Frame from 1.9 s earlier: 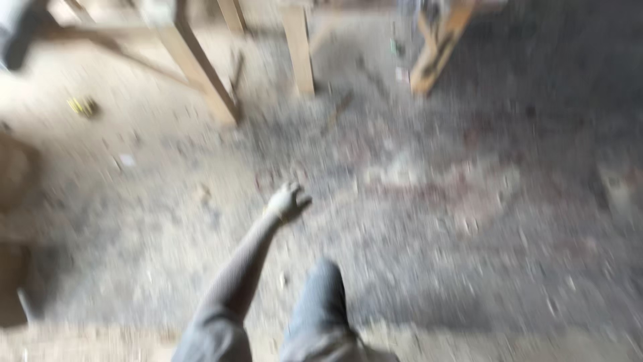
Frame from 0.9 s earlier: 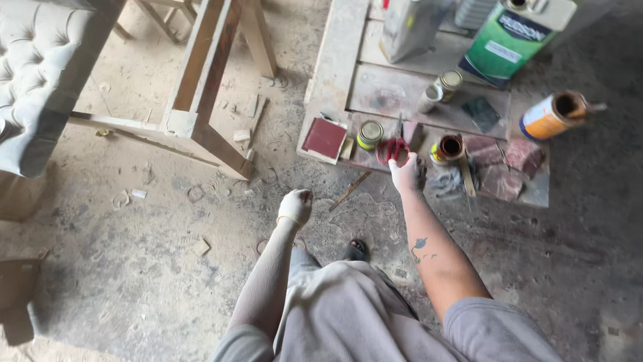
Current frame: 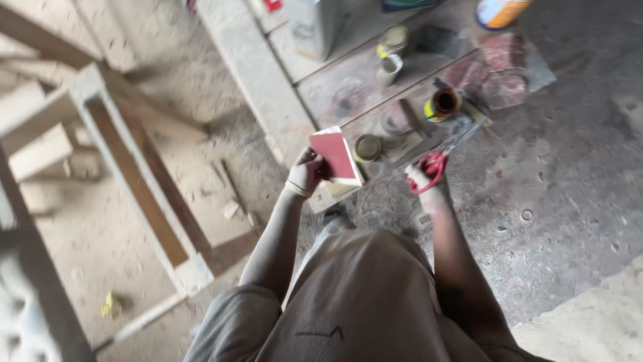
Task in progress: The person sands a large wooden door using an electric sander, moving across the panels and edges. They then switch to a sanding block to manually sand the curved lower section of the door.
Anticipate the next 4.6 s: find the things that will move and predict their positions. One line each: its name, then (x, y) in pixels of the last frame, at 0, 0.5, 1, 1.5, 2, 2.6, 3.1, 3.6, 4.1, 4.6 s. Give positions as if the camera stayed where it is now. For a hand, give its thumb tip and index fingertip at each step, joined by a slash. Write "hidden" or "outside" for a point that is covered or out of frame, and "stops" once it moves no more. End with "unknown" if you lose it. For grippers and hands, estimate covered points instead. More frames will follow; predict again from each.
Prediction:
red-handled scissors: (438, 161) outside outside outside outside hidden outside outside stops
stack of maroon sandpaper sheets: (335, 158) (506, 313) outside outside outside outside outside stops
left hand: (323, 158)/(327, 147) (498, 271)/(521, 299) outside outside outside outside outside outside outside outside
right hand: (411, 170)/(418, 167) (484, 308)/(510, 321) outside outside outside outside outside outside outside outside

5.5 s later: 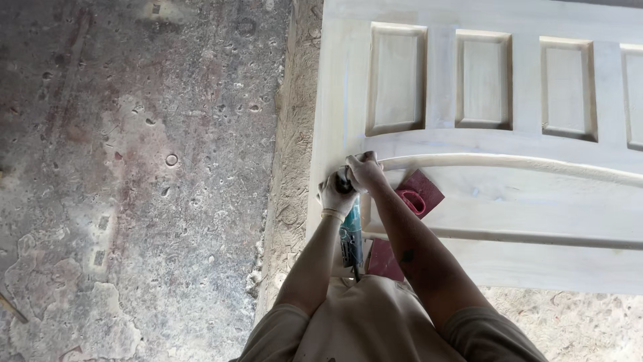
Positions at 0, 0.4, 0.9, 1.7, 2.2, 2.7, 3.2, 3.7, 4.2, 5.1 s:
teal angle grinder: (349, 221) (348, 220) (343, 209) (333, 210) (339, 209) (338, 209) (333, 208) (337, 195) stops
worn round sanding disc: (354, 177) (351, 177) (347, 177) (347, 159) (333, 159) (336, 165) (340, 162) (341, 157) (338, 164) (381, 170)
small metal lock nut: (306, 147) (306, 147) (306, 147) (306, 147) (312, 150) (322, 154) (341, 163) (339, 159) (340, 164) hidden
left hand: (364, 191)/(342, 177) (350, 182)/(338, 173) (350, 181)/(335, 172) (340, 184)/(327, 171) (348, 192)/(335, 171) (328, 184)/(317, 157) (320, 184)/(319, 154) (314, 175)/(319, 164) (313, 177)/(316, 164) (395, 192)/(383, 156)
right hand: (345, 170)/(350, 157) (337, 183)/(334, 165) (336, 167)/(348, 147) (337, 183)/(339, 179) (318, 163)/(330, 146) (328, 180)/(322, 159) (336, 177)/(340, 152) (339, 182)/(333, 177) (333, 183)/(331, 144) (398, 158)/(369, 171)

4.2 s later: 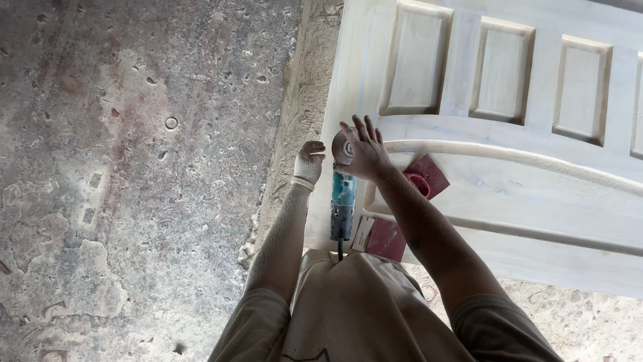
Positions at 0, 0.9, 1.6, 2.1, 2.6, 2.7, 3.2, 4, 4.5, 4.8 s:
square maroon sandpaper sheet: (429, 176) (429, 176) (429, 176) (404, 124) (319, 124) (315, 124) (318, 132) (315, 131) (329, 132) (334, 133)
teal angle grinder: (344, 192) (344, 192) (344, 192) (344, 192) (344, 192) (344, 192) (344, 192) (344, 192) (344, 192) (325, 174)
worn round sanding disc: (345, 148) (393, 159) (351, 192) (361, 205) stops
small metal lock nut: (349, 148) hidden hidden (420, 187) stops
left hand: (317, 159)/(322, 146) (401, 183)/(393, 144) (350, 190)/(341, 181) (334, 164)/(335, 162) (313, 133)/(291, 121) (313, 132)/(293, 121) (317, 136)/(305, 127) (315, 137)/(297, 127) (324, 138)/(311, 130) (326, 137)/(313, 126)
right hand: (339, 166)/(342, 126) (409, 148)/(378, 158) (408, 174)/(419, 161) (397, 126)/(401, 120) (330, 134)/(340, 119) (327, 137)/(339, 122) (326, 138)/(345, 122) (325, 138)/(344, 126) (332, 138)/(351, 134) (402, 161)/(407, 157)

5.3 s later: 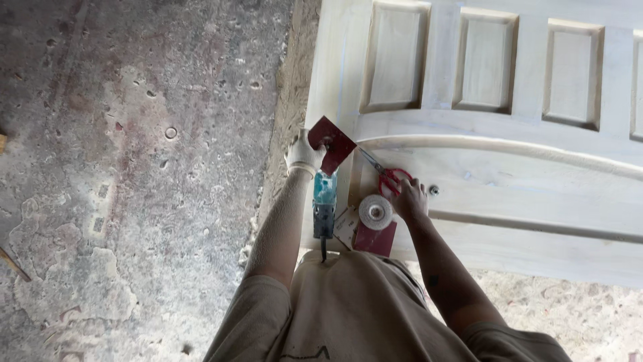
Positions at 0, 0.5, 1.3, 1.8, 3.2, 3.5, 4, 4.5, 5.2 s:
red-handled scissors: (387, 175) (381, 173) (336, 184) stops
square maroon sandpaper sheet: (331, 144) (327, 142) (323, 148) (324, 152) (315, 149) stops
teal angle grinder: (325, 191) (321, 189) (317, 195) (314, 199) (310, 196) stops
small metal lock nut: (433, 189) (433, 189) (377, 164) (338, 147) (306, 148) stops
left hand: (323, 144)/(308, 129) (321, 145)/(298, 128) (309, 177)/(309, 152) (327, 172)/(325, 157) (327, 176)/(326, 156) (330, 177)/(320, 148) (332, 176)/(319, 147) (328, 176)/(318, 148) (327, 173)/(318, 148)
right hand: (391, 192)/(400, 183) (376, 192)/(380, 182) (427, 193)/(433, 183) (343, 152)/(350, 151) (307, 146)/(321, 148) (309, 151)/(319, 149) (313, 154)/(310, 147) (311, 154)/(308, 144) (314, 146)/(329, 152)

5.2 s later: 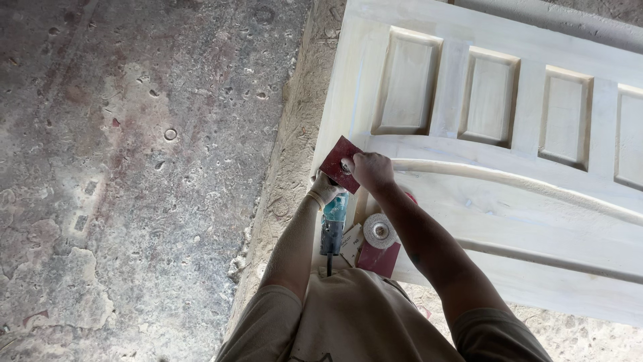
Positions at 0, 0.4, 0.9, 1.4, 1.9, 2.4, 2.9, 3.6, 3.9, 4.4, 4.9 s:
square maroon sandpaper sheet: (343, 165) (341, 164) (344, 163) (346, 165) (344, 163) (342, 163) (361, 164) (416, 186) (423, 196) (424, 178) (425, 181)
teal angle grinder: (335, 209) (334, 209) (333, 208) (335, 209) (333, 208) (331, 207) (339, 208) (374, 225) (385, 229) (391, 213) (394, 215)
small metal lock nut: (347, 165) (345, 164) (347, 164) (348, 166) (346, 163) (347, 162) (365, 167) (415, 186) (419, 183) (426, 179) hidden
left hand: (350, 188)/(343, 164) (349, 186)/(343, 162) (349, 184)/(344, 161) (349, 183)/(344, 161) (347, 174)/(342, 154) (337, 158)/(346, 153) (363, 186)/(353, 163) (406, 203)/(393, 170) (418, 204)/(403, 167) (417, 192)/(400, 162) (418, 195)/(402, 165)
right hand: (347, 163)/(360, 170) (346, 163)/(360, 167) (347, 159)/(347, 153) (346, 159)/(346, 155) (355, 166)/(364, 163) (356, 172)/(353, 139) (358, 188)/(366, 148) (428, 171)/(418, 190) (427, 206)/(427, 175) (431, 180)/(432, 167) (439, 170)/(438, 155)

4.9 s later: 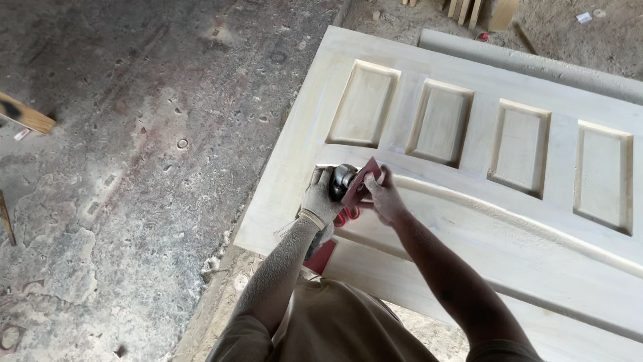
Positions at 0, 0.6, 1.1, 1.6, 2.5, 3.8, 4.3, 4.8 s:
square maroon sandpaper sheet: (360, 183) (359, 187) (332, 161) (303, 162) (305, 162) (369, 160) (381, 174) (351, 142)
teal angle grinder: (328, 213) (333, 199) (315, 212) (269, 184) (251, 213) (304, 221) (340, 185) (315, 186)
left hand: (349, 194)/(333, 165) (350, 199)/(336, 165) (327, 178)/(304, 150) (284, 182)/(270, 141) (281, 203)/(276, 158) (338, 205)/(333, 161) (354, 187)/(345, 143) (334, 171)/(291, 126)
right hand: (369, 170)/(379, 162) (364, 177)/(377, 156) (301, 238)/(314, 204) (284, 207)/(296, 166) (262, 208)/(253, 175) (327, 203)/(340, 185) (411, 132)/(397, 148) (301, 236)/(312, 194)

